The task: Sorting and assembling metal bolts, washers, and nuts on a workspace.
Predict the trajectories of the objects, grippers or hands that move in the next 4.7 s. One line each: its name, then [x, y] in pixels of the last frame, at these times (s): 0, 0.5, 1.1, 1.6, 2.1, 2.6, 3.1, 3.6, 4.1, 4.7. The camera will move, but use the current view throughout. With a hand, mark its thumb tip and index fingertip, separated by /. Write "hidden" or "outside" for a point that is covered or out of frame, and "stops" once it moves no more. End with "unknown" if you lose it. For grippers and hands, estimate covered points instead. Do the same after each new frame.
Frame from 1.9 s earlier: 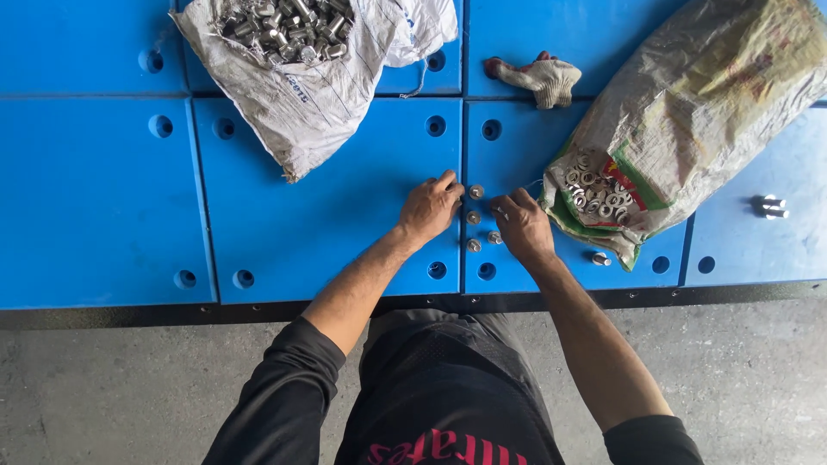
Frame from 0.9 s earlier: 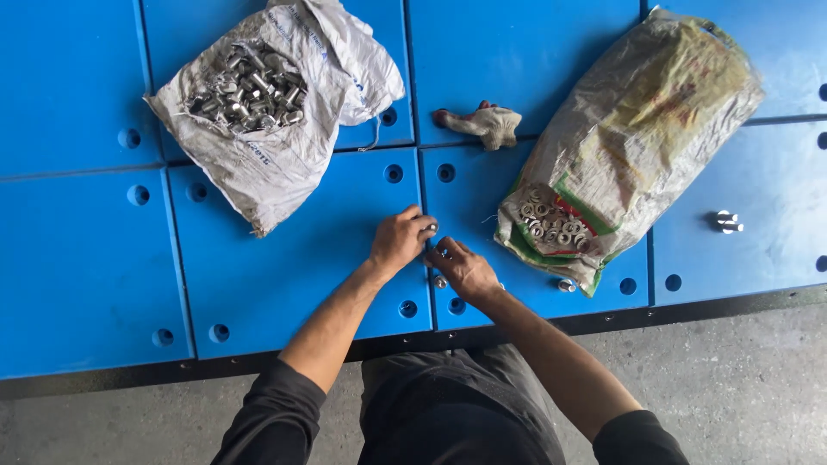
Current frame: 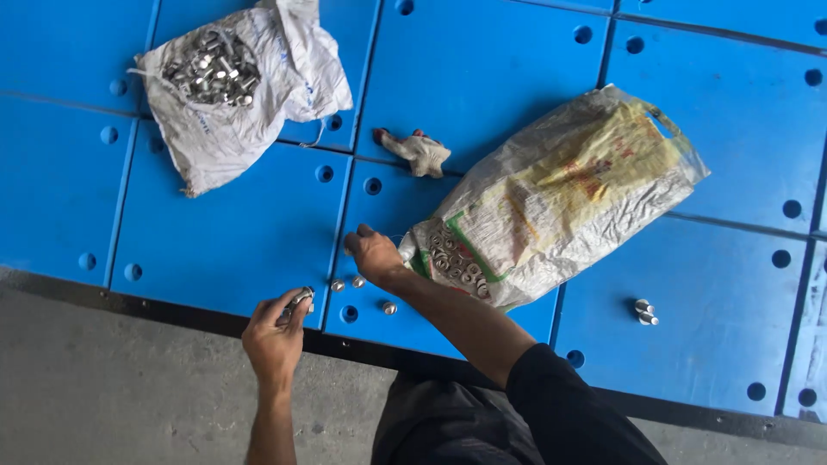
handful of steel bolts with washers: [297, 302] [566, 147] outside outside outside stops
handful of steel bolts with washers: [350, 247] [641, 150] outside outside outside stops
handful of steel bolts with washers: [346, 283] [346, 283] [346, 283] [346, 283] [346, 283] [346, 283] [415, 299] [531, 330] [674, 272] [652, 309]
steel bolt with washer: [389, 307] [389, 307] [389, 307] [389, 307] [389, 307] [389, 307] [451, 289] [599, 338] [703, 293] [699, 306]
left hand: [307, 303]/[301, 293] [537, 160]/[534, 145] [661, 7]/outside [666, 8]/outside [534, 89]/[527, 73] [401, 276]/[380, 259] [418, 293]/[416, 288] [530, 335]/[530, 328] [668, 285]/[670, 277] [382, 162]/[379, 161]
right hand: [362, 249]/[350, 244] [608, 154]/[609, 142] [703, 7]/[712, 1] outside [726, 147]/[740, 137] [515, 318]/[510, 303] [452, 317]/[442, 311] [607, 347]/[602, 342] [702, 288]/[710, 284] [520, 268]/[516, 256]

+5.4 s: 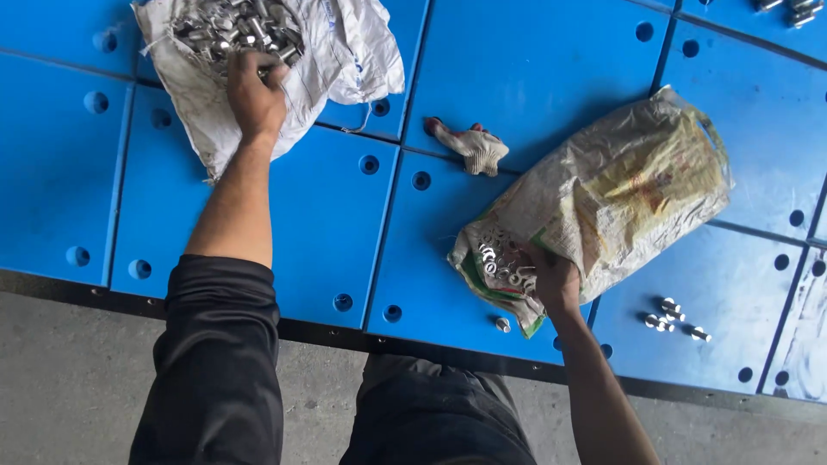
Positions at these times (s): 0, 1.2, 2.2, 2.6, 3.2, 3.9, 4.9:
handful of steel bolts with washers: [659, 322] [659, 322] [659, 322] [659, 322] [688, 299] [690, 286] [818, 104]
handful of steel bolts with washers: [673, 309] [673, 309] [673, 309] [673, 309] [718, 310] [758, 297] outside
steel bolt: hidden [468, 334] [684, 344] [727, 325] hidden hidden hidden
left hand: [291, 73]/[277, 66] [474, 347]/[480, 334] [607, 361]/[611, 352] [691, 335]/[697, 303] [686, 317]/[697, 299] [684, 296]/[684, 292] outside
right hand: [531, 249]/[536, 246] [511, 339]/[523, 334] [679, 344]/[687, 339] [714, 338]/[738, 312] [693, 316]/[698, 303] [726, 295]/[732, 287] [826, 20]/outside

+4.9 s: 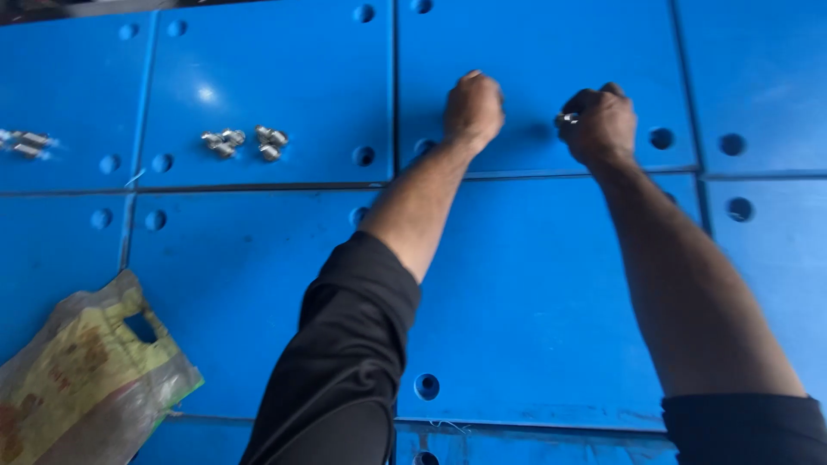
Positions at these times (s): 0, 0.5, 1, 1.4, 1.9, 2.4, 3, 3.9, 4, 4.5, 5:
handful of steel bolts with washers: [436, 294] [503, 122] [503, 122] hidden hidden hidden hidden hidden hidden hidden hidden
handful of steel bolts with washers: [569, 119] [579, 144] [579, 144] hidden hidden hidden hidden hidden hidden hidden hidden
left hand: [494, 109]/[496, 107] [468, 222]/[462, 194] outside outside outside outside outside outside outside outside outside
right hand: [557, 125]/[565, 109] [577, 271]/[604, 245] outside outside outside outside outside outside outside outside outside

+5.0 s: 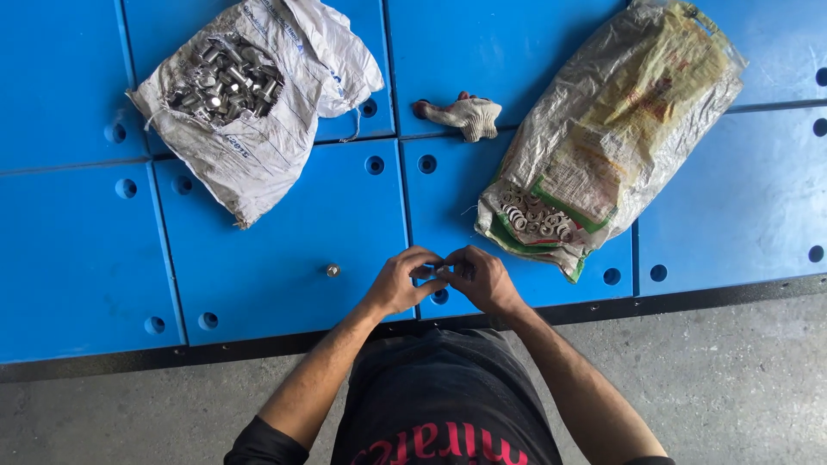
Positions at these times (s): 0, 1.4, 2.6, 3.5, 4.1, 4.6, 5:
steel bolt: [439, 269] [351, 226] stops
steel bolt: hidden hidden [430, 254] [379, 256] [370, 253] [361, 250] [361, 250]
left hand: [443, 286]/[441, 266] [277, 106]/[263, 88] [432, 260]/[427, 246] [390, 264]/[382, 251] [389, 270]/[380, 258] [274, 130]/[263, 126] [258, 113]/[242, 106]
right hand: [442, 276]/[451, 262] [532, 215]/[538, 207] [440, 253]/[441, 245] [524, 212]/[540, 199] [528, 210]/[541, 210] [525, 215]/[531, 206] [499, 216]/[505, 210]

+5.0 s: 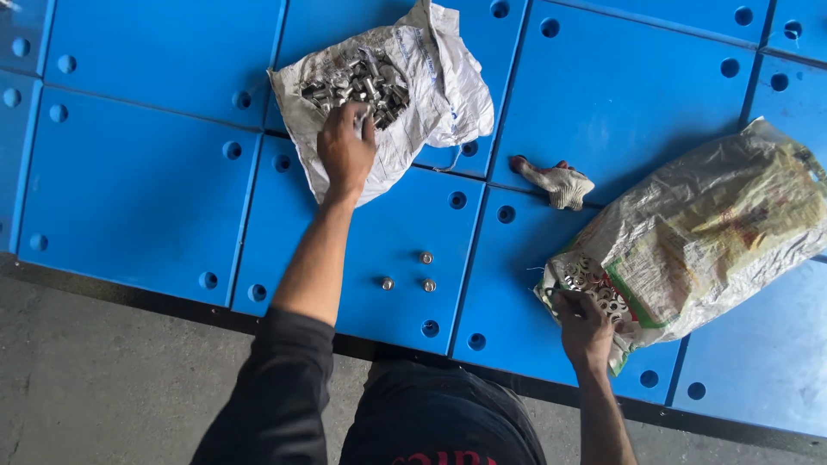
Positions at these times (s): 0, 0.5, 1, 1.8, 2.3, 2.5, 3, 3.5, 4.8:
steel bolt: [360, 119] [472, 300] [477, 303] [435, 238] [378, 218] stops
steel bolt: hidden hidden hidden hidden hidden hidden [334, 105] [495, 300] [486, 307]
metal washer: hidden hidden hidden hidden hidden hidden hidden [505, 291] [494, 309]
left hand: [373, 125]/[363, 115] [480, 312]/[476, 293] [480, 312]/[476, 295] [440, 250]/[440, 239] [388, 191]/[382, 181] [357, 113]/[346, 95] [357, 106]/[345, 98] [486, 302]/[489, 295] [489, 330]/[496, 302]
right hand: [555, 298]/[560, 293] [493, 300]/[496, 297] [496, 311]/[499, 303] [567, 296]/[569, 300] [563, 298]/[575, 293] [560, 297]/[579, 289] [576, 304]/[576, 296] [513, 291]/[511, 288] [485, 312]/[499, 312]

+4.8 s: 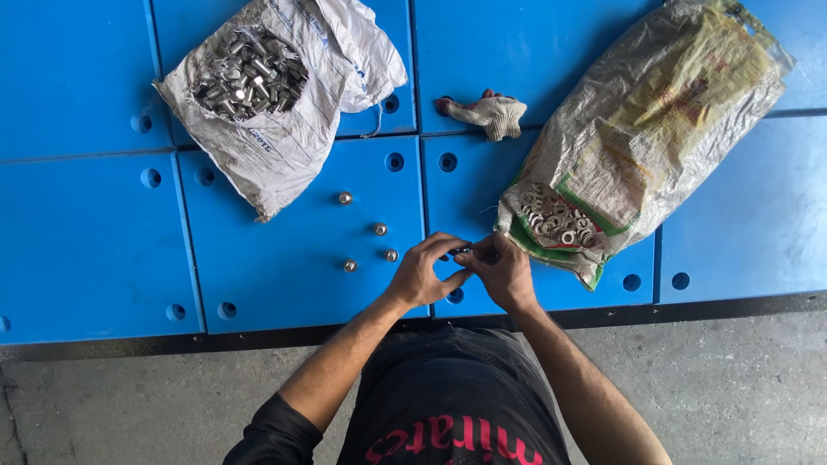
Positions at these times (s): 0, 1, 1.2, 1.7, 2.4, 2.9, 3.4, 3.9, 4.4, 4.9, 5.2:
steel bolt: [463, 252] [356, 202] stops
steel bolt: hidden hidden hidden [205, 105] [447, 238] [446, 240] [414, 211] [377, 209] stops
left hand: [467, 274]/[466, 245] [287, 119]/[278, 110] [234, 96]/[218, 74] [216, 104]/[214, 93] [453, 244]/[458, 231] [449, 252]/[456, 227] [420, 216]/[413, 207] [352, 155]/[342, 151] [265, 105]/[263, 93] [277, 107]/[264, 85] [268, 109]/[266, 88]
right hand: [460, 258]/[476, 253] [544, 228]/[550, 216] [544, 228]/[548, 217] [542, 226]/[546, 218] [473, 235]/[476, 232] [467, 253]/[456, 241] [524, 234]/[525, 225] [543, 227]/[546, 216] stops

